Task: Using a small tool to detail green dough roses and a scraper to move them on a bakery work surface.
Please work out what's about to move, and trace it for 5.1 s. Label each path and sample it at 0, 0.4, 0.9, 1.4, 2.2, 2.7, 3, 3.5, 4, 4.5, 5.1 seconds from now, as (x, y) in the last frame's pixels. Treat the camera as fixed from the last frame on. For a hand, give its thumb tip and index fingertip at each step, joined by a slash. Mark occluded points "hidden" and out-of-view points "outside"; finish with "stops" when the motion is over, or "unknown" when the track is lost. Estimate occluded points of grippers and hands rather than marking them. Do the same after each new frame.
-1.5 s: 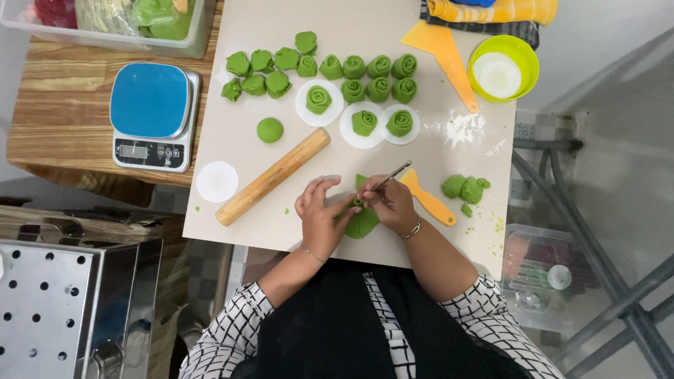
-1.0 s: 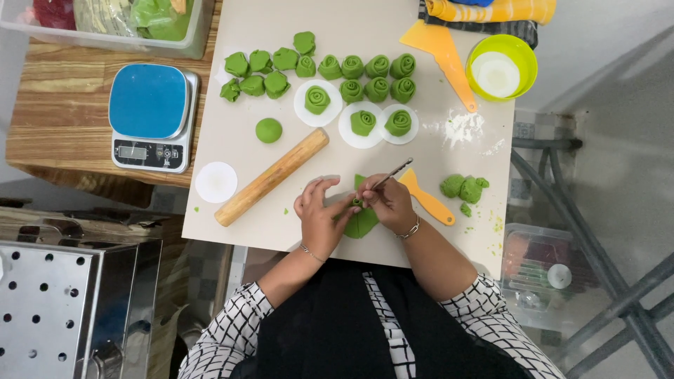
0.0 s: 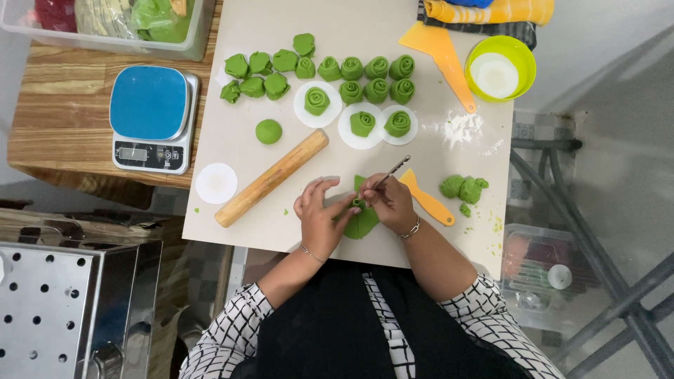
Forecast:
thin metal rod tool: (386, 176) (397, 171) (382, 164) (376, 148) (453, 119) (432, 127) stops
small orange scraper: (427, 199) (427, 199) (427, 199) (427, 199) (427, 199) (427, 199) (427, 199) (412, 223) (415, 210) (399, 191) (379, 183)
left hand: (356, 210)/(354, 199) (355, 209)/(353, 198) (356, 210)/(352, 198) (357, 213)/(350, 198) (351, 217)/(345, 207) (347, 218)/(343, 211) (345, 217)/(342, 209) (335, 212)/(342, 206) (331, 204)/(340, 192) (337, 198)/(350, 195) (328, 198)/(353, 195)
right hand: (365, 190)/(367, 189) (374, 186)/(376, 185) (366, 181)/(369, 180) (363, 177)/(368, 176) (437, 152)/(441, 149) (430, 153)/(435, 148) (438, 196)/(442, 196) (429, 220)/(439, 223) (447, 198)/(439, 190) (419, 176)/(417, 171) (394, 173)/(393, 169)

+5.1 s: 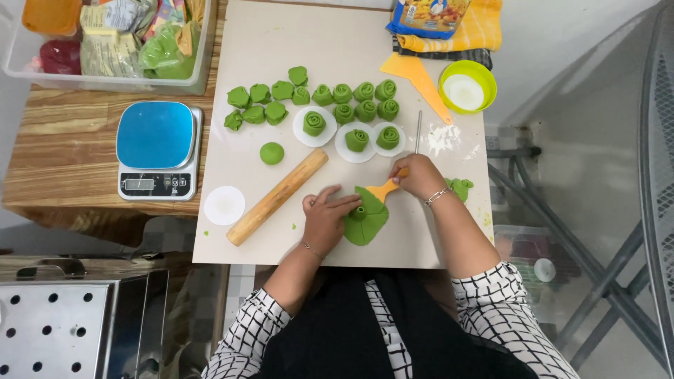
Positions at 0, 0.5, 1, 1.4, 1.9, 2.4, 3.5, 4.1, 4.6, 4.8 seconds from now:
small orange scraper: (389, 185) (383, 186) (373, 182) (375, 179) (392, 183) (389, 182) (393, 186) (419, 253) (383, 285) (371, 283)
left hand: (337, 208)/(360, 203) (339, 206)/(353, 196) (349, 201)/(351, 185) (354, 191)/(353, 189) (353, 190)/(354, 187) (355, 195)/(354, 179) (349, 191)/(346, 178) (333, 236)/(338, 226) (332, 248)/(337, 232) (329, 249)/(335, 232)
right hand: (393, 181)/(391, 178) (382, 181)/(381, 180) (374, 175)/(373, 175) (376, 175)/(376, 174) (393, 178)/(392, 175) (394, 178)/(391, 174) (402, 181)/(401, 176) (428, 247)/(429, 242) (391, 276)/(392, 283) (379, 275)/(379, 284)

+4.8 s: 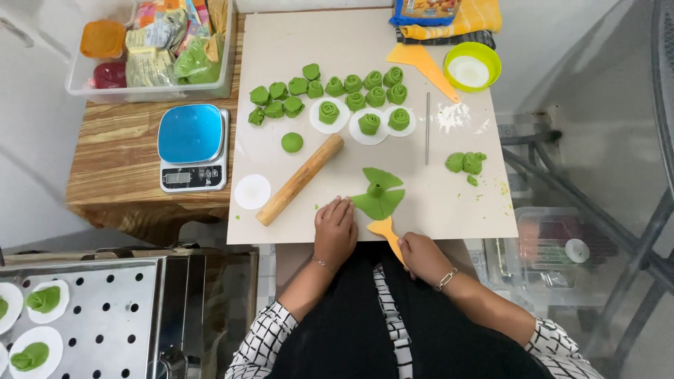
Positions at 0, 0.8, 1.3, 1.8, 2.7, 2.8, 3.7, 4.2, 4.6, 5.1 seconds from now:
small orange scraper: (390, 235) (363, 233) (353, 226) (346, 215) (342, 206) (342, 206) (448, 163) (415, 166) stops
left hand: (350, 220)/(354, 203) (338, 217)/(342, 206) (322, 216)/(330, 202) (325, 214)/(331, 204) (329, 209)/(331, 203) (329, 209)/(331, 203) (375, 221)/(373, 200) (383, 230)/(377, 204) (380, 225)/(381, 212) (358, 209)/(360, 204)
right hand: (399, 243)/(401, 253) (365, 227)/(363, 241) (356, 217)/(350, 228) (351, 212)/(344, 219) (345, 209)/(336, 215) (345, 209)/(336, 215) (460, 173)/(456, 171) (423, 171)/(423, 171) (425, 158)/(432, 161) (447, 154)/(446, 157)

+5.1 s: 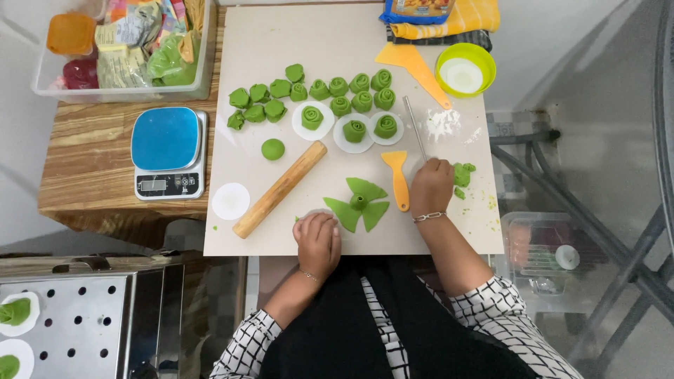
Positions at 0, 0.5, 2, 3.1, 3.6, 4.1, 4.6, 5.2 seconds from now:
thin metal rod tool: (416, 130) (341, 210) (344, 207) (341, 213) (338, 216) (338, 218) stops
left hand: (335, 228)/(337, 222) (334, 225)/(322, 198) (338, 220)/(337, 202) (338, 226)/(334, 205) (335, 229)/(332, 211) stops
right hand: (432, 167)/(431, 170) (376, 228)/(375, 226) (380, 229)/(365, 217) (374, 234)/(363, 229) (370, 241)/(362, 237) (370, 239)/(363, 234) (366, 243)/(362, 239) (369, 246)/(359, 241)

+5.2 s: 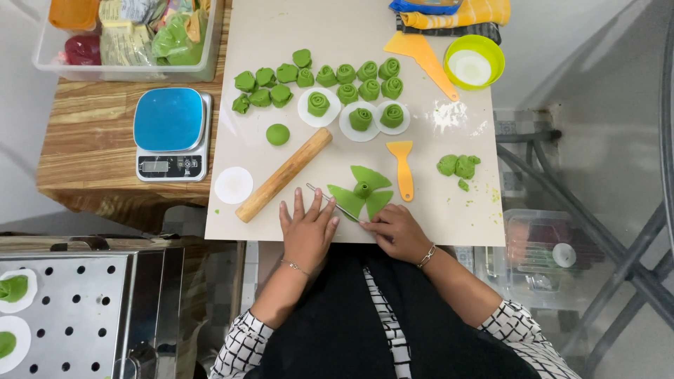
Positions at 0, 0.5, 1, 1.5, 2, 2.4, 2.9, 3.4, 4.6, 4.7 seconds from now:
thin metal rod tool: (338, 206) (337, 209) (356, 200) (376, 194) (375, 194) (376, 197) (377, 199) (379, 201) stops
left hand: (337, 218)/(334, 200) (335, 222)/(332, 203) (340, 225)/(341, 206) (358, 228)/(361, 205) (373, 235)/(363, 207) (377, 241)/(366, 212) (377, 246)/(367, 216) (377, 250)/(369, 219) (390, 256)/(373, 220) (389, 259)/(374, 221)
right hand: (373, 232)/(363, 227) (373, 235)/(361, 230) (405, 205)/(391, 201) (418, 178)/(402, 176) (413, 189)/(396, 174) (415, 193)/(399, 178) (419, 196)/(403, 182) (421, 199)/(404, 186) (418, 200)/(394, 189) (419, 199)/(394, 189)

